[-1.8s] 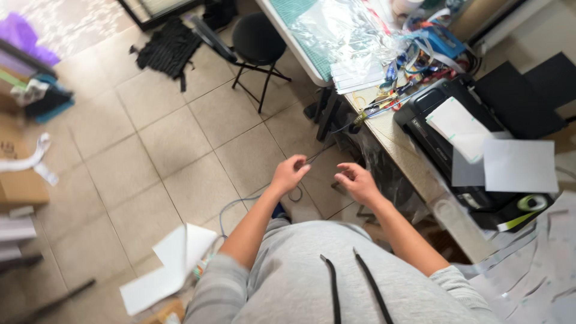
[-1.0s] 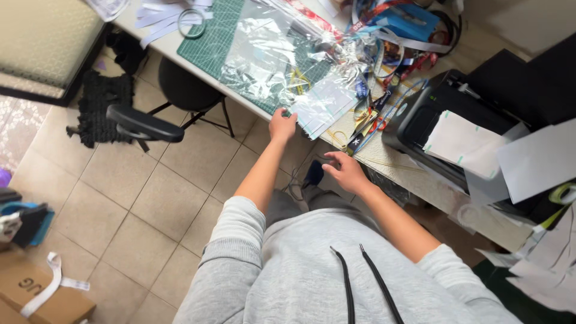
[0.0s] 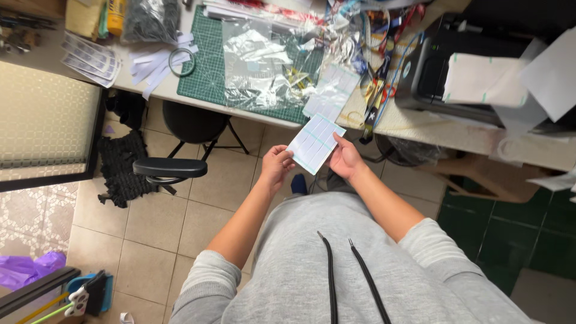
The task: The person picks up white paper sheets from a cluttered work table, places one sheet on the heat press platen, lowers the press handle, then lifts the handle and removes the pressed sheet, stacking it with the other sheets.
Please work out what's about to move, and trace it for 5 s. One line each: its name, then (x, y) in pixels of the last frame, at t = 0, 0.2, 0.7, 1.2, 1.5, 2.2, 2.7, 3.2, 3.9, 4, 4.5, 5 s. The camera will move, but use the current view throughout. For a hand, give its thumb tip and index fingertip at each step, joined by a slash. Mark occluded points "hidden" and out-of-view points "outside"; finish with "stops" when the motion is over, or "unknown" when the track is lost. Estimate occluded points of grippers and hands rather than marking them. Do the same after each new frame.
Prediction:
white striped sheet with one green cross line: (316, 143) (320, 139) (339, 130) (264, 137) (266, 150) (317, 132) (352, 117) (402, 163) hidden hidden hidden hidden
white sheet with green grid lines and notched edge: (331, 93) (331, 93) (331, 93) (332, 98) (336, 100) (391, 158) (461, 217) (538, 292) outside outside outside outside
left hand: (291, 151)/(288, 147) (285, 147)/(284, 140) (318, 146)/(319, 134) (255, 161)/(251, 152) (259, 172)/(255, 166) (310, 141)/(307, 132) (338, 130)/(334, 128) (483, 275)/(520, 282) outside outside outside outside
right hand: (337, 132)/(321, 133) (343, 143)/(335, 136) (363, 147)/(358, 138) (331, 114)/(329, 123) (340, 120)/(340, 124) (396, 185)/(398, 180) (441, 249)/(443, 241) (498, 302)/(497, 295) outside outside outside outside

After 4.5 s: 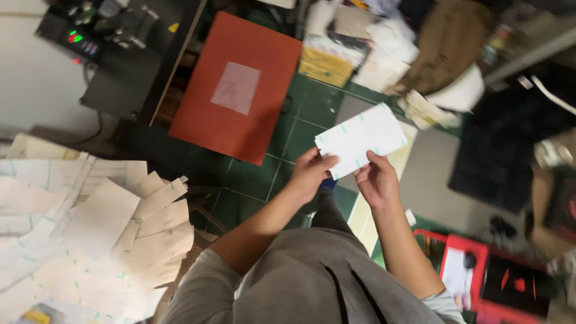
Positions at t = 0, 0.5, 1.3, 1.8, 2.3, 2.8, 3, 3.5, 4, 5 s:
white sheet with green grid lines and notched edge: (361, 140) (286, 84) (223, 82) (225, 84) (223, 83) (218, 81) (218, 81) hidden hidden hidden
red sliding heat press platen: (236, 88) (236, 88) (236, 88) (236, 88) (236, 88) (247, 100) (241, 97) (222, 89) (210, 85) (210, 85)
black heat press lid with lever handle: (144, 54) (144, 54) (144, 54) (144, 54) (144, 54) (144, 54) (144, 54) (144, 54) (144, 54) (161, 62)
left hand: (332, 156)/(334, 145) (274, 110)/(273, 108) (234, 113)/(223, 121) (264, 98)/(244, 97) (266, 95)/(249, 95) (287, 113)/(284, 116) (278, 108)/(275, 111) (247, 97)/(240, 99) (189, 38)/(181, 34) (203, 56)/(199, 63)
right hand: (370, 152)/(368, 138) (310, 77)/(307, 76) (249, 81)/(249, 77) (271, 89)/(262, 86) (269, 88)/(261, 85) (305, 113)/(297, 116) (299, 109)/(291, 112) (270, 91)/(263, 91) (183, 19)/(170, 14) (200, 52)/(201, 48)

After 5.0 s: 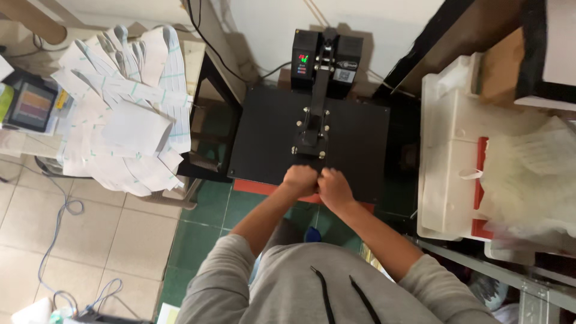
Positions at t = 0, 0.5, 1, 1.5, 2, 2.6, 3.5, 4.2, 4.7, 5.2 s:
left hand: (317, 187)/(311, 183) (314, 201)/(311, 201) (313, 203)/(312, 202) (315, 197)/(313, 195) (269, 228)/(262, 208) (140, 305)/(135, 299) (104, 224)/(104, 219) (80, 187)/(83, 181) (114, 193)/(125, 187) (142, 226)/(153, 218)
right hand: (318, 186)/(322, 186) (316, 201)/(316, 197) (317, 209)/(318, 210) (320, 198)/(320, 199) (298, 224)/(306, 201) (179, 272)/(175, 264) (132, 210)/(131, 206) (115, 176)/(118, 171) (161, 208)/(167, 201) (161, 229)/(168, 222)

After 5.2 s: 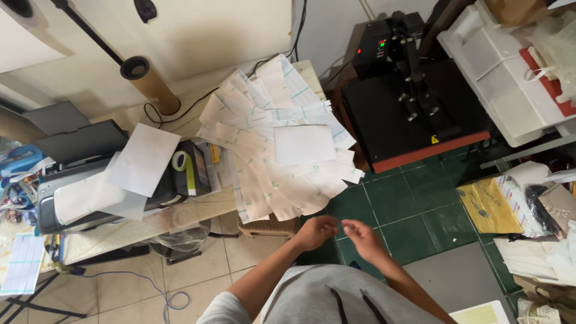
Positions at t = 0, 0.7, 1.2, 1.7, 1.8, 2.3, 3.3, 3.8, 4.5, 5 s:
folded plain white paper: (304, 145) (304, 145) (304, 145) (304, 145) (304, 145) (304, 143) (322, 131) (341, 146) (366, 155) (422, 190)
left hand: (335, 231)/(334, 223) (368, 243)/(363, 233) (357, 245)/(349, 235) (327, 204)/(313, 189) (319, 189)/(304, 176) (293, 157)/(271, 149) (298, 135)/(291, 131) (315, 133)/(319, 129) (349, 135)/(344, 138) (395, 164)/(392, 172)
right hand: (347, 228)/(343, 223) (390, 237)/(383, 231) (404, 242)/(396, 236) (381, 218)/(374, 212) (376, 207)/(369, 201) (353, 171)/(350, 167) (323, 131)/(319, 122) (347, 138)/(344, 136) (377, 150)/(372, 145) (436, 163)/(423, 164)

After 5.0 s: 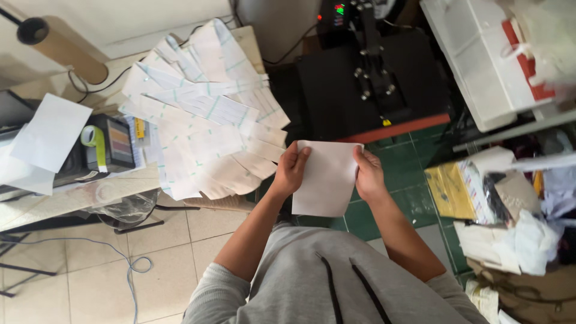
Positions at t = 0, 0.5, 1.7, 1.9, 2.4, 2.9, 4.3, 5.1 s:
folded plain white paper: (325, 178) (340, 210) (311, 187) (296, 186) (269, 159) (269, 154) (229, 118) (229, 118)
left hand: (308, 148)/(308, 156) (314, 186)/(314, 183) (281, 167)/(281, 165) (259, 158)/(259, 158) (273, 153)/(274, 151) (241, 153)/(241, 154) (283, 156)/(290, 152) (370, 193)/(353, 197)
right hand: (357, 148)/(345, 149) (361, 179)/(358, 180) (342, 189)/(342, 185) (333, 166)/(332, 165) (280, 151)/(280, 148) (281, 127)/(282, 128) (324, 165)/(323, 167) (401, 202)/(396, 200)

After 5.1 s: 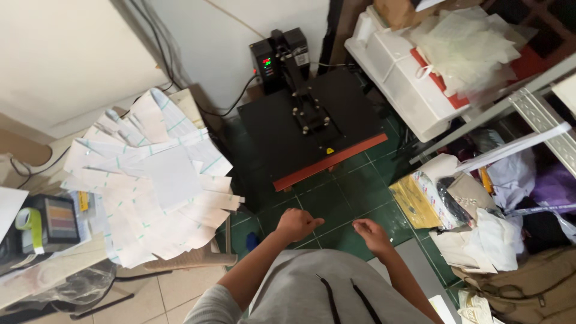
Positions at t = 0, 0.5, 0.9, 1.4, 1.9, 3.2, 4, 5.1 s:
left hand: (320, 222)/(307, 229) (328, 212)/(328, 210) (336, 200)/(340, 200) (329, 147)/(324, 155) (314, 139)/(311, 143) (313, 143)/(310, 148) (312, 141)/(310, 144) (322, 147)/(320, 147)
right hand: (356, 224)/(353, 223) (357, 230)/(354, 227) (365, 208)/(364, 212) (366, 161)/(368, 174) (349, 134)/(345, 144) (334, 127)/(341, 137) (344, 130)/(334, 124) (352, 136)/(346, 135)

